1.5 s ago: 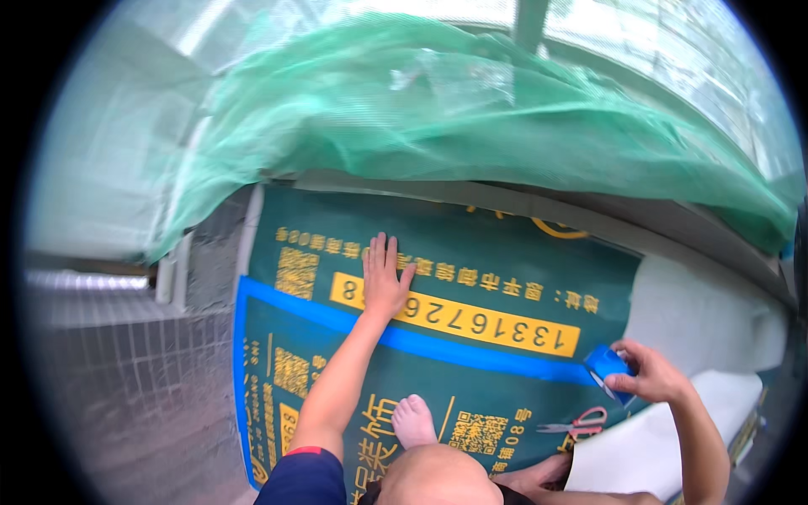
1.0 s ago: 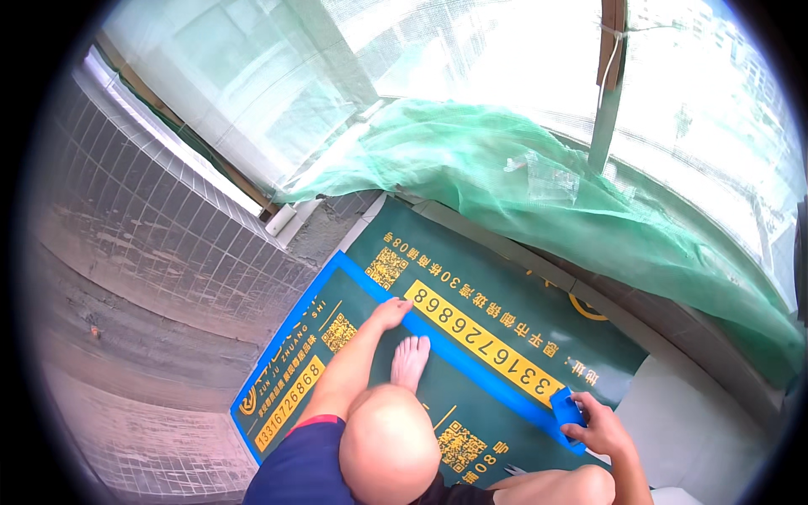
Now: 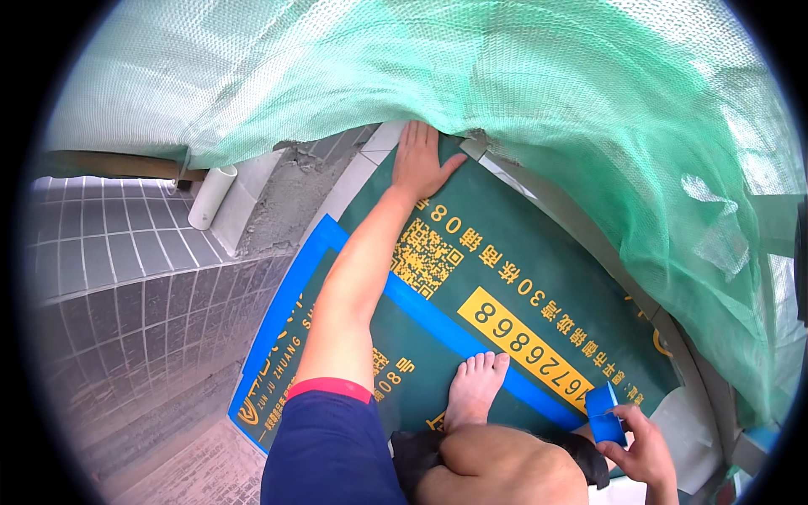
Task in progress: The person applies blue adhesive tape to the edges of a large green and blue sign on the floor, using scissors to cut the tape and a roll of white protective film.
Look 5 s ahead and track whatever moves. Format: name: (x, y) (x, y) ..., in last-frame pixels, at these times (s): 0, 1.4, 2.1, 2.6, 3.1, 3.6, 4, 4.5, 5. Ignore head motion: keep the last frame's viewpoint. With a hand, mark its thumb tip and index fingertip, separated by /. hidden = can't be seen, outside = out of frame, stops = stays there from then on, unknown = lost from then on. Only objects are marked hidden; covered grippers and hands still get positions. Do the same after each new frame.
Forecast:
blue tape roll: (606, 422) (568, 322) (596, 266) (594, 263) (599, 269) (604, 270) (605, 269) (605, 257) (624, 274)
left hand: (465, 157)/(433, 116) (425, 180)/(421, 191) (419, 99)/(407, 89) (410, 113)/(407, 109) (407, 114)/(404, 103) (460, 156)/(435, 109) (501, 187)/(468, 127) (573, 263)/(553, 192) (571, 256)/(557, 188)
right hand: (598, 452)/(616, 417) (578, 341)/(568, 291) (602, 279)/(594, 239) (592, 265)/(589, 231) (591, 256)/(588, 226) (593, 260)/(591, 229) (597, 255)/(592, 224) (596, 254)/(591, 218) (621, 280)/(619, 241)

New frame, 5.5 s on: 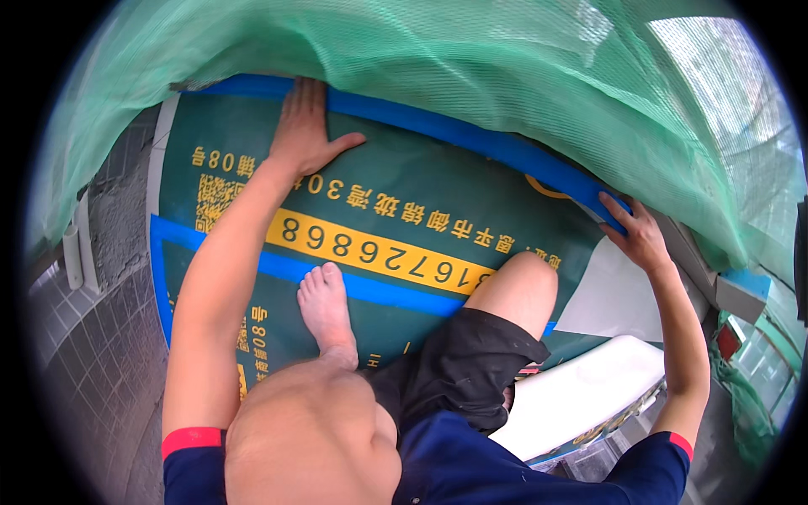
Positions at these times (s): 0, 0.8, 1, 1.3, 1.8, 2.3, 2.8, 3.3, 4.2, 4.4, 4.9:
blue tape roll: (615, 215) (616, 231) (606, 229) (613, 231) (624, 235) (631, 246) (638, 256) (619, 252) (612, 259) (612, 258) (607, 254)
left hand: (360, 134)/(322, 72) (344, 139)/(322, 85) (339, 146)/(327, 97) (369, 166)/(348, 106) (521, 242)/(529, 176) (548, 260)/(577, 209) (550, 258)/(580, 211) (570, 263)/(594, 216) (584, 251)/(600, 228) (586, 231)/(597, 217) (594, 223)/(591, 216)
right hand: (608, 228)/(602, 194) (618, 245)/(602, 210) (610, 239)/(592, 207) (602, 224)/(582, 199) (582, 224)/(571, 198) (593, 220)/(600, 218) (601, 227)/(613, 226) (595, 213)/(595, 214) (597, 214)/(595, 215) (597, 224)/(595, 223) (589, 229)/(592, 225)

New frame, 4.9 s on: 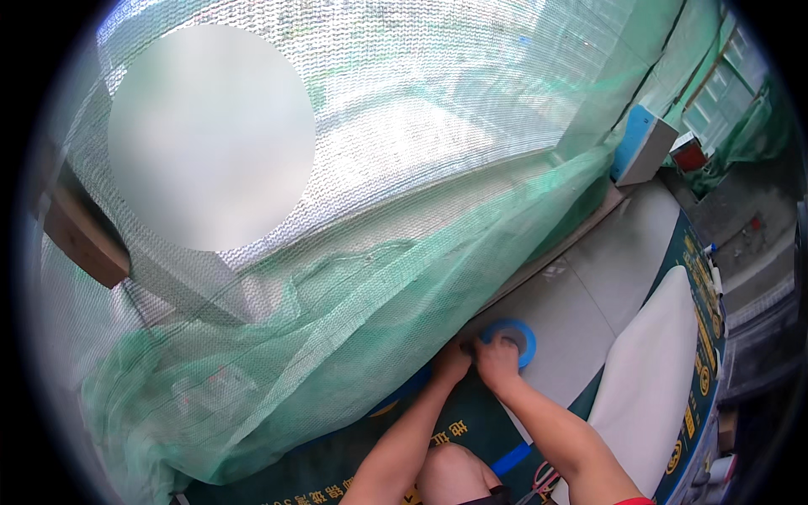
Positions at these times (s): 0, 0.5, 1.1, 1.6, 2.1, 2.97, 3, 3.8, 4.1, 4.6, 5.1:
blue tape roll: (509, 345) (511, 341) (546, 382) (546, 425) (524, 454) outside outside outside outside outside outside
left hand: (470, 346)/(467, 339) (455, 349)/(457, 346) (455, 352)/(462, 341) (462, 402)/(453, 369) (419, 421)/(420, 380) outside outside outside outside outside outside
right hand: (474, 352)/(474, 346) (483, 337)/(483, 331) (519, 394)/(527, 382) (537, 436)/(547, 425) (523, 465)/(528, 451) outside outside outside/(203, 496) (214, 485)/(190, 467) outside outside

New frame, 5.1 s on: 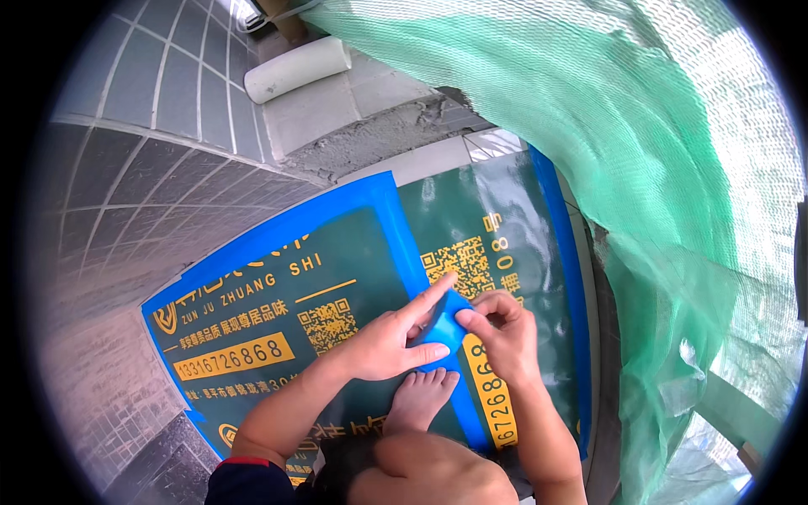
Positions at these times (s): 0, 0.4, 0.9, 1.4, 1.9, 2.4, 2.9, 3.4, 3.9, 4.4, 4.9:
blue tape roll: (438, 328) (310, 289) (309, 189) (315, 182) (316, 180) (321, 184) (327, 180) (336, 185) (299, 210) (290, 211) (294, 202)
left hand: (442, 350)/(445, 282) (342, 317)/(333, 281) (367, 208)/(342, 197) (380, 200)/(349, 204) (372, 196)/(350, 201) (379, 195)/(354, 193) (370, 190)/(348, 192) (383, 203)/(364, 190) (347, 213)/(337, 207) (343, 206)/(343, 206) (349, 206)/(350, 210)
right hand: (459, 317)/(470, 317) (544, 217)/(545, 227) (540, 151)/(559, 141) (540, 143)/(556, 147) (533, 140)/(550, 147) (520, 155)/(531, 138) (450, 188)/(487, 148) (367, 233)/(392, 185) (377, 230)/(393, 181) (383, 194)/(391, 183) (378, 186)/(393, 188)

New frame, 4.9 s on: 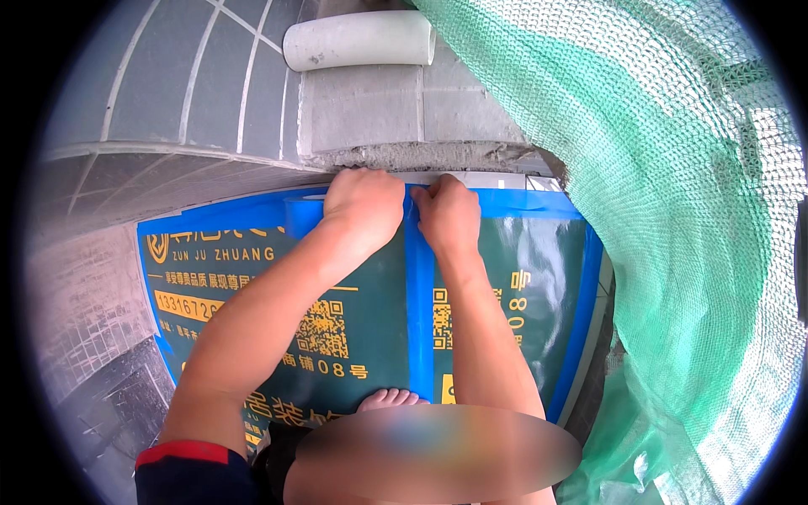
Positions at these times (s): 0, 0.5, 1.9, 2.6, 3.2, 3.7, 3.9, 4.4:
blue tape roll: (309, 216) (286, 341) outside outside stops
roll of green printed protective film with white backing: hidden hidden (353, 498) outside outside outside outside outside
left hand: (376, 208)/(376, 210) (341, 365)/(337, 360) (475, 437)/(495, 451) outside/(401, 496) outside outside outside outside
right hand: (415, 193)/(430, 199) (396, 210)/(405, 205) (273, 497)/(265, 485) (263, 489)/(260, 473) (254, 472)/(271, 463) (284, 480)/(275, 460) (269, 503)/outside (231, 481)/(235, 478)

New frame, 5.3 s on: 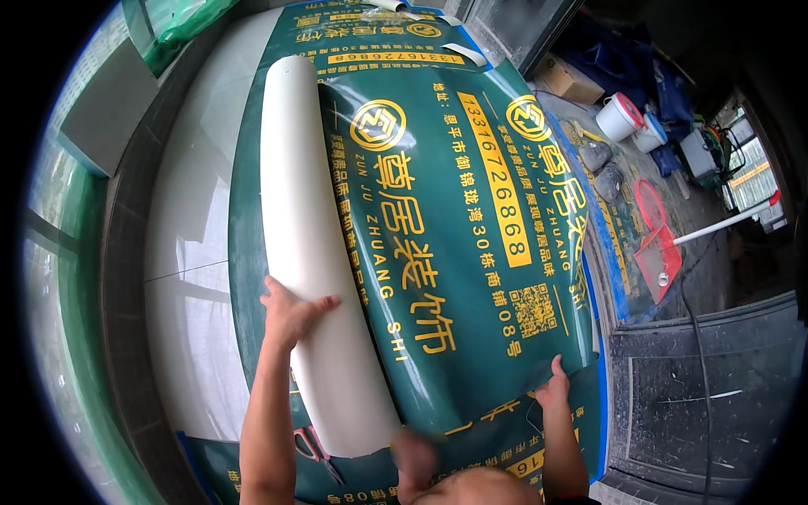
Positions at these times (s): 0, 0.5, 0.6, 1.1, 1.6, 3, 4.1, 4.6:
pink-handled scissors: (316, 451) (316, 451) (316, 451) (326, 443) (336, 445) (499, 359) stops
roll of green printed protective film with white backing: (309, 259) (307, 277) (312, 280) (293, 316) (285, 326) (358, 285) (329, 270) (314, 276)
left hand: (337, 299)/(270, 279) (324, 332)/(269, 289) (317, 341)/(276, 289) (268, 339)/(271, 306) (264, 387)/(273, 372) (405, 393)/(392, 369) (477, 387)/(462, 374) (478, 380)/(464, 368)
right hand: (557, 355)/(542, 352) (563, 360)/(557, 368) (487, 416)/(481, 416) (326, 474)/(310, 456) (348, 467)/(334, 453) (505, 379)/(505, 362) (504, 389)/(501, 379) (512, 373)/(511, 362)

